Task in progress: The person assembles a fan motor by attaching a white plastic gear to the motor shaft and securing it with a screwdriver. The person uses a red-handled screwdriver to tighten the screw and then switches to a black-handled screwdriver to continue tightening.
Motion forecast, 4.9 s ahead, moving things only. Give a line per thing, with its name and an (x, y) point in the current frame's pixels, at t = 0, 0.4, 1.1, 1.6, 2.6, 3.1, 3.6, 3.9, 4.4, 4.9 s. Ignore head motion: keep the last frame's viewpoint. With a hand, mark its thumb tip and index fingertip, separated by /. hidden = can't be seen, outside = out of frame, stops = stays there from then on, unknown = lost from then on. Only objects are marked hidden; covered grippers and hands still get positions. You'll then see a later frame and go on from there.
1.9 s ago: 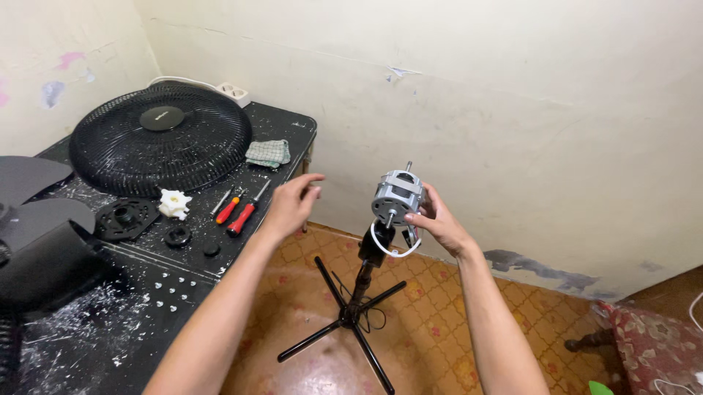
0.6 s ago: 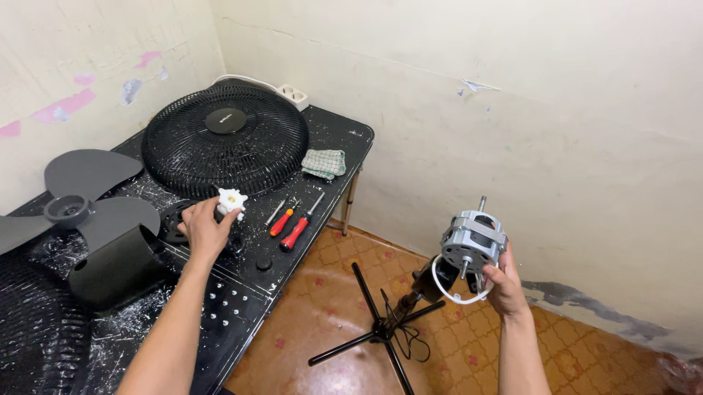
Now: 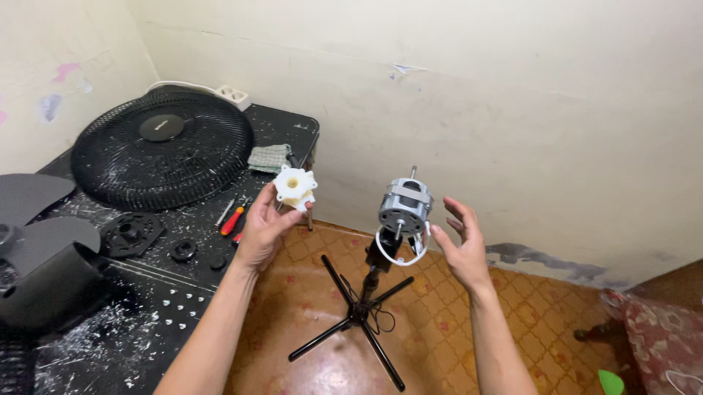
white plastic gearbox with black knob: (294, 187) (398, 224) (433, 243) (440, 257) (457, 276) (464, 281) (431, 281) (415, 280) (401, 283) (397, 278)
left hand: (298, 213)/(292, 177) (394, 256)/(384, 210) (422, 270)/(409, 217) (404, 262)/(413, 225) (410, 296)/(419, 254) (409, 294)/(424, 258) (396, 281)/(413, 252) (378, 274)/(402, 254) (402, 303)/(384, 262) (387, 298)/(380, 259)
right hand: (435, 228)/(446, 199) (438, 250)/(438, 229) (437, 256)/(441, 221) (446, 264)/(447, 230) (471, 269)/(440, 242) (475, 269)/(444, 250) (422, 310)/(449, 260) (412, 317)/(438, 275) (398, 312)/(409, 295) (399, 298)/(403, 280)

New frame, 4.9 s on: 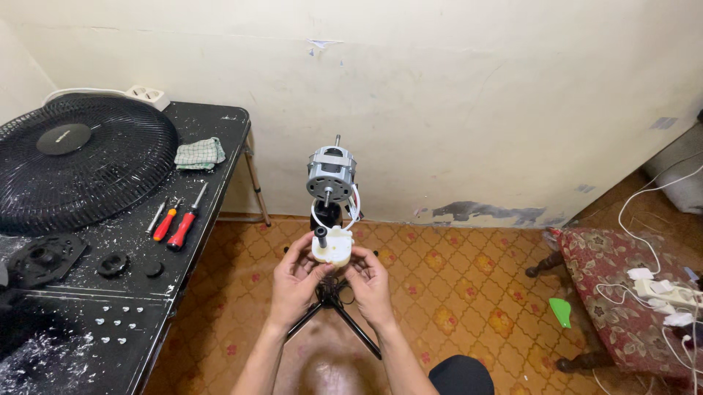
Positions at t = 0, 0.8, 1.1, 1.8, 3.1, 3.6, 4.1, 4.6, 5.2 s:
white plastic gearbox with black knob: (332, 246) (378, 271) (384, 280) (374, 260) (365, 235) (353, 242) (376, 246) (369, 248) (327, 258)
silver fan motor on black stand: (332, 173) (333, 180) (334, 181) (331, 169) (342, 180) (342, 176) (339, 178) (341, 191) (341, 191)
left hand: (330, 268)/(318, 233) (331, 250)/(316, 200) (341, 238)/(331, 211) (344, 228)/(326, 203) (347, 189)/(337, 157) (346, 187)/(328, 145) (337, 186)/(330, 146) (325, 194)/(297, 169) (324, 277)/(324, 241)
right hand: (345, 267)/(347, 249) (378, 289)/(386, 257) (384, 298)/(392, 267) (372, 280)/(388, 246) (373, 251)/(377, 221) (352, 260)/(368, 222) (375, 265)/(384, 229) (368, 269)/(380, 232) (359, 263)/(360, 235)

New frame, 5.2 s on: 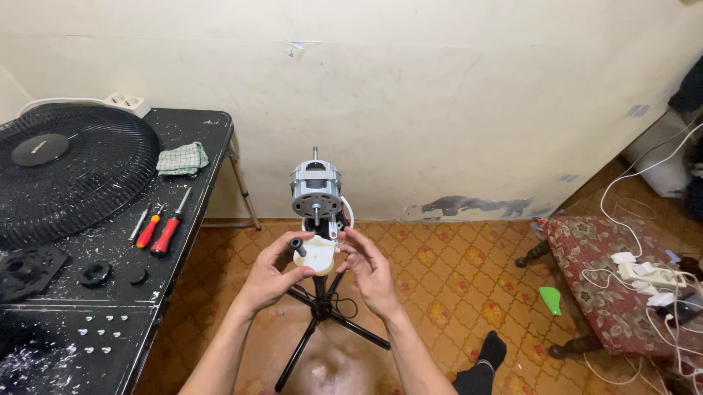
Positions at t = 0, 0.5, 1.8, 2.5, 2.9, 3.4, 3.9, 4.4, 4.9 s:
white plastic gearbox with black knob: (315, 253) (308, 244) (319, 219) (310, 211) (317, 213) (312, 217) stops
left hand: (313, 272)/(312, 236) (298, 257)/(296, 225) (321, 234)/(312, 206) (316, 230)/(300, 199) (320, 232)/(307, 201) (311, 238)/(293, 201) (291, 200)/(306, 177) (283, 196)/(311, 180) (287, 193)/(312, 180)
right hand: (347, 257)/(347, 228) (345, 242)/(341, 224) (332, 249)/(333, 219) (329, 239)/(326, 226) (326, 237)/(322, 221) (328, 234)/(321, 224) (329, 232)/(322, 223) (325, 239)/(319, 226) (324, 236)/(310, 231)

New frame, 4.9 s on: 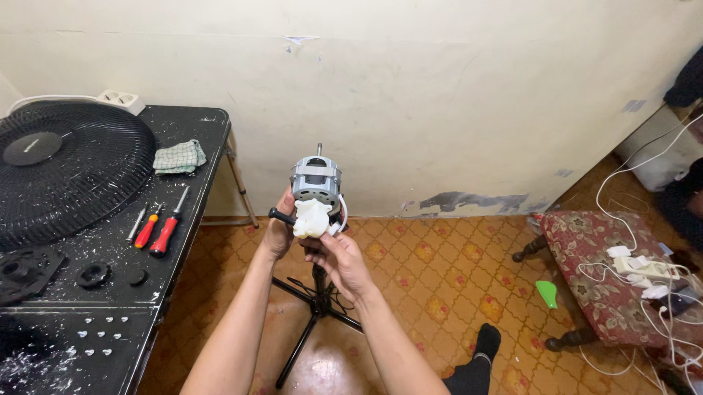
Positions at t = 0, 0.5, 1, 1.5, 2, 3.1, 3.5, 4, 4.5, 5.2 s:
left hand: (288, 192)/(312, 178) (285, 231)/(281, 189) (316, 233)/(287, 187) (313, 235)/(300, 195) (319, 232)/(305, 191) stops
right hand: (326, 234)/(311, 230) (325, 235)/(311, 228) (357, 209)/(351, 201) (321, 182)/(316, 162) (345, 227)/(341, 223) (329, 235)/(332, 219) (327, 233)/(320, 222) (331, 232)/(323, 223) (332, 227)/(320, 225) (328, 218)/(320, 232)

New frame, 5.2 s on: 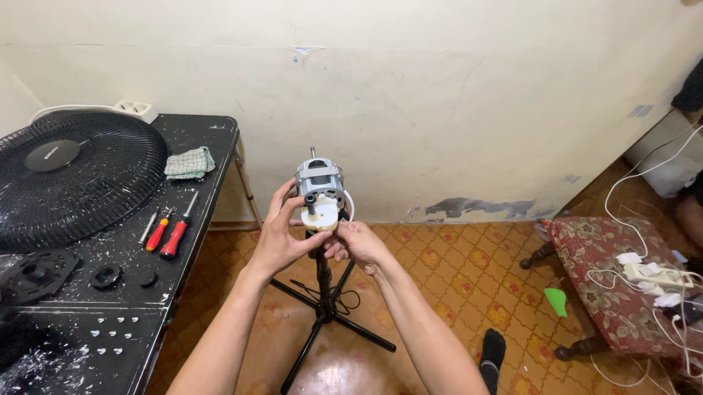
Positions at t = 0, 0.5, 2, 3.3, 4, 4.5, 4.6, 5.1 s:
white plastic gearbox with black knob: (320, 215) (323, 213) (311, 219) (313, 220) (305, 198) (302, 196) (311, 202) (321, 220)
silver fan motor on black stand: (320, 180) (322, 179) (314, 185) (318, 187) (318, 168) (318, 165) (320, 169) (323, 184)
left hand: (327, 234)/(312, 196) (330, 231)/(313, 195) (326, 238)/(287, 173) (328, 239)/(298, 167) (330, 226)/(297, 199) (319, 214)/(310, 202) (325, 217)/(317, 208) (317, 243)/(308, 221)
right hand: (334, 222)/(326, 236) (334, 216)/(332, 235) (312, 208)/(316, 166) (313, 210)/(320, 167) (307, 186)/(326, 144) (305, 185)/(328, 145) (310, 188)/(328, 146) (322, 209)/(322, 160)

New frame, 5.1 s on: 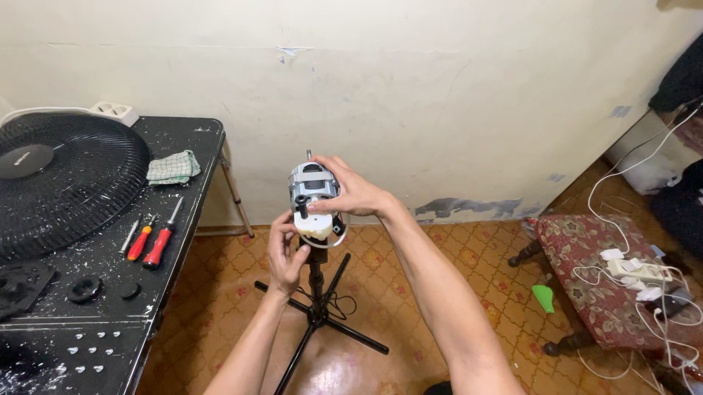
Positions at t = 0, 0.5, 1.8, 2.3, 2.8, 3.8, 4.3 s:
white plastic gearbox with black knob: (313, 222) (311, 222) (320, 221) (319, 224) (325, 231) (337, 232) (343, 231)
left hand: (310, 245)/(299, 222) (329, 242)/(308, 175) (321, 242)/(308, 211) (316, 248)/(292, 213) (338, 250)/(316, 225) (350, 249)/(331, 216) (350, 251)/(343, 212)
right hand: (313, 210)/(312, 159) (314, 211)/(317, 163) (332, 231)/(318, 229) (333, 234)/(320, 235) (334, 237)/(320, 233) (344, 240)/(323, 233) (348, 238)/(323, 227)

